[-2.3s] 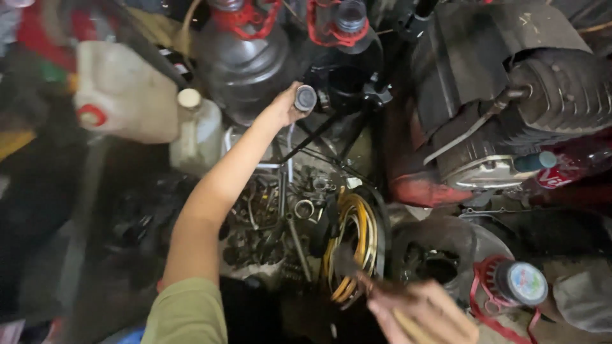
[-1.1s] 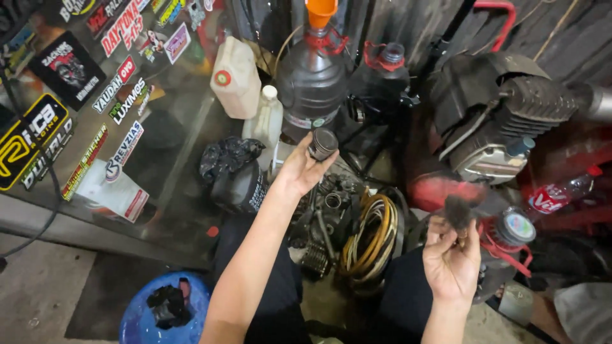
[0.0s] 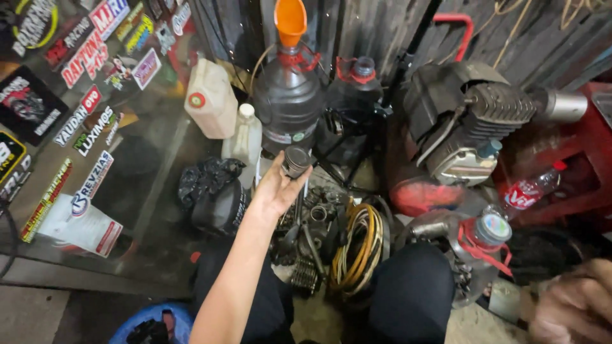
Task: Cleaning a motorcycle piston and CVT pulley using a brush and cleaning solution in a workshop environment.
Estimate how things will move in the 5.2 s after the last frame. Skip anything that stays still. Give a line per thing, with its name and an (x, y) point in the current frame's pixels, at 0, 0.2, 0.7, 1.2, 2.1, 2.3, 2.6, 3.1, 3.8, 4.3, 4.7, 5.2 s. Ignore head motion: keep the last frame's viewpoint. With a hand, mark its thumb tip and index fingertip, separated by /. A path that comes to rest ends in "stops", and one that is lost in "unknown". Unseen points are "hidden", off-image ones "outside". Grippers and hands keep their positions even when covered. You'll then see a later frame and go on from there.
metal motorcycle piston: (295, 161) (301, 160) (297, 154) (294, 156) (308, 161) (308, 158) (311, 163) (309, 162) (317, 166) (320, 170) (310, 165) (307, 165)
paintbrush with red-tipped wooden handle: (517, 251) (565, 262) (363, 135) (323, 207) (342, 199) (332, 216) (319, 227) (336, 202) (336, 212) (352, 190) (382, 187) (414, 217)
left hand: (282, 156)/(282, 151) (288, 157)/(286, 151) (278, 138)/(304, 150) (279, 141)/(295, 151) (298, 144)/(315, 150) (295, 145)/(310, 147) (298, 148)/(312, 152) (300, 146)/(312, 153) (305, 152)/(310, 150) (306, 153)/(313, 153) (296, 146)/(308, 152) (292, 150)/(301, 150)
right hand: (605, 282)/(610, 296) (557, 226)/(555, 238) (350, 122)/(352, 124) (313, 208)/(300, 203) (331, 197)/(328, 198) (313, 231)/(309, 222) (316, 229)/(312, 227) (333, 201)/(323, 204) (337, 200)/(329, 210) (342, 184)/(337, 191) (363, 178)/(378, 171) (473, 327)/(457, 328)

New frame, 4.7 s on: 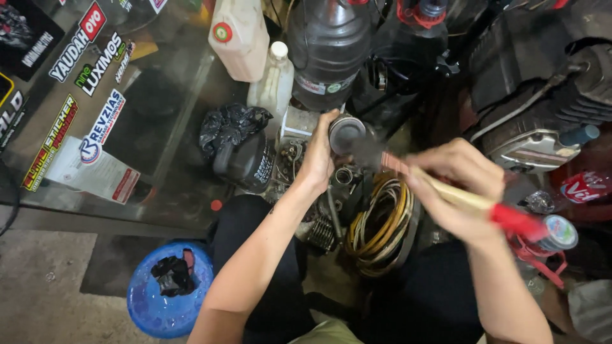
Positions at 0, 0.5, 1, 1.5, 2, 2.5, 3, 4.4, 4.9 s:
metal motorcycle piston: (346, 135) (342, 133) (343, 134) (345, 135) (342, 134) (343, 137) (353, 145) (352, 153) (352, 153)
paintbrush with red-tipped wooden handle: (440, 185) (470, 226) (497, 262) (371, 212) (375, 209) (402, 196) (401, 191) (397, 201) (387, 198)
left hand: (332, 110)/(346, 117) (327, 113)/(337, 113) (327, 115)/(338, 113) (333, 110)/(341, 125) (326, 108)/(338, 123) (330, 109)/(340, 130) (341, 117)/(351, 132) (340, 122)/(343, 132) (348, 124)/(353, 135)
right hand: (417, 170)/(439, 163) outside (531, 262)/(501, 264) (352, 202)/(346, 192) (364, 214)/(355, 199) (389, 188)/(387, 178) (387, 180)/(377, 173) (384, 187)/(378, 184) (380, 182)/(372, 177)

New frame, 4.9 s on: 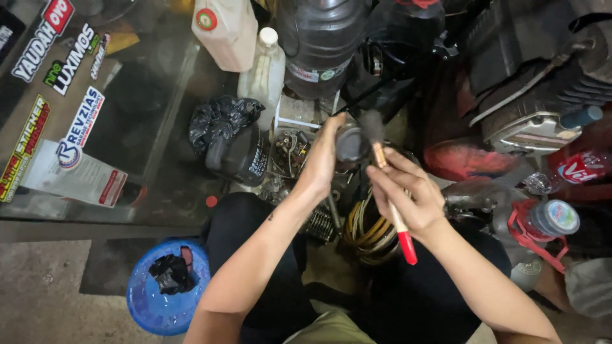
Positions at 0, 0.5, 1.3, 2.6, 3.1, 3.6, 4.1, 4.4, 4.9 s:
metal motorcycle piston: (351, 142) (350, 139) (340, 125) (358, 122) (355, 119) (359, 120) (364, 123) (365, 125) (358, 127)
paintbrush with red-tipped wooden handle: (390, 188) (400, 186) (413, 182) (445, 168) (460, 146) (470, 149) (437, 171) (445, 178) (452, 161)
left hand: (347, 112)/(352, 122) (338, 111)/(351, 125) (323, 104)/(348, 125) (353, 114)/(351, 105) (348, 104)/(348, 105) (350, 108)/(361, 110) (353, 113)/(357, 106) (356, 113)/(360, 113) (355, 104)/(360, 115)
right hand: (382, 172)/(374, 167) (385, 166)/(379, 166) (396, 161)/(391, 163) (439, 145)/(434, 141) (436, 116)/(434, 111) (445, 119)/(445, 114) (417, 149)/(413, 147) (423, 155)/(420, 159) (432, 144)/(426, 136)

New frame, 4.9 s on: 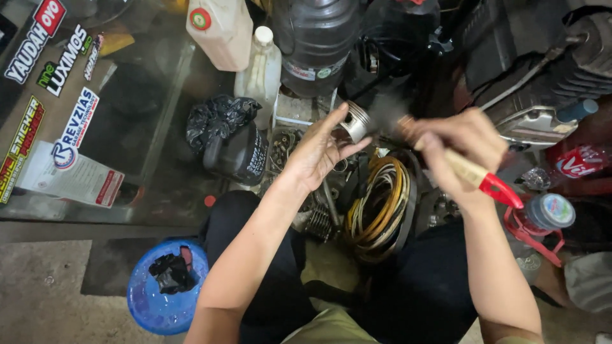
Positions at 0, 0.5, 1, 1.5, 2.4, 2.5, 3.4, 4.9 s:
metal motorcycle piston: (353, 122) (349, 124) (350, 127) (350, 126) (352, 130) (351, 130) (348, 129) (343, 114)
paintbrush with red-tipped wooden handle: (446, 154) (431, 164) (403, 181) (435, 161) (400, 194) (387, 195) (403, 188) (408, 183)
left hand: (348, 100)/(354, 111) (366, 149)/(355, 101) (369, 150)/(364, 104) (364, 147)/(361, 102) (361, 148)/(364, 108) (362, 147)/(364, 108) (369, 145)/(361, 102) (348, 129)/(347, 91)
right hand: (426, 137)/(419, 130) (410, 141)/(409, 127) (388, 160)/(380, 156) (424, 147)/(421, 141) (387, 169)/(382, 173) (379, 172)/(367, 173) (384, 185)/(380, 184) (394, 170)/(393, 162)

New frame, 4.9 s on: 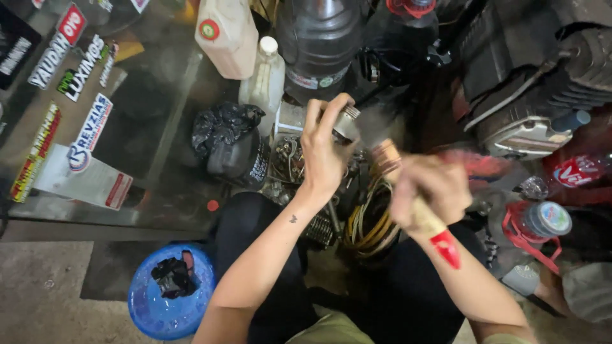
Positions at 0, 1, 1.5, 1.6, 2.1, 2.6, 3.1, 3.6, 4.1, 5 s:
metal motorcycle piston: (345, 122) (331, 101) (333, 93) (338, 94) (345, 99) (349, 122) (346, 115) (324, 124) (306, 124) (331, 124)
paintbrush with red-tipped wooden handle: (408, 189) (368, 163) (365, 145) (361, 136) (384, 154) (430, 172) (534, 90) (431, 143) (381, 163) (421, 161)
left hand: (350, 137)/(350, 101) (348, 108)/(332, 84) (350, 98)/(336, 78) (354, 100)/(339, 78) (356, 106)/(343, 81) (370, 136)/(345, 103) (369, 109)/(354, 93) (359, 124)/(312, 79) (336, 142)/(299, 91) (343, 140)/(324, 96)
right hand: (395, 176)/(393, 168) (360, 142)/(359, 132) (357, 128)/(353, 120) (357, 121)/(350, 115) (394, 145)/(393, 139) (439, 145)/(428, 139) (545, 47)/(531, 39) (399, 107)/(416, 101) (340, 142)/(353, 133) (382, 141)/(389, 146)

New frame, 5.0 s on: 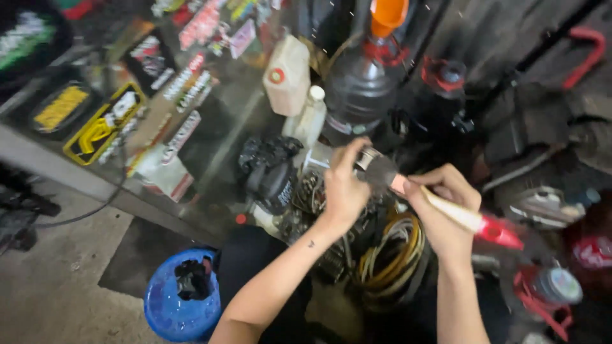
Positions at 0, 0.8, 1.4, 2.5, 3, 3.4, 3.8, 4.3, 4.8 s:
metal motorcycle piston: (369, 162) (379, 175) (369, 172) (380, 176) (378, 179) (378, 173) (378, 174) (381, 176) (383, 176)
paintbrush with red-tipped wooden handle: (440, 202) (443, 206) (476, 208) (469, 201) (474, 214) (465, 219) (460, 222) (441, 215) (453, 212)
left hand: (376, 177)/(368, 140) (391, 186)/(382, 151) (382, 183)/(370, 147) (384, 187)/(381, 151) (386, 189)/(383, 152) (391, 189)/(382, 152) (396, 193)/(387, 160) (400, 196)/(387, 159) (402, 197)/(389, 162)
right hand: (410, 181)/(415, 186) (403, 189)/(413, 186) (432, 183)/(443, 182) (436, 177)/(441, 179) (433, 188)/(439, 187) (429, 193)/(435, 195) (420, 201)/(427, 201) (405, 201)/(410, 201) (413, 195)/(419, 196)

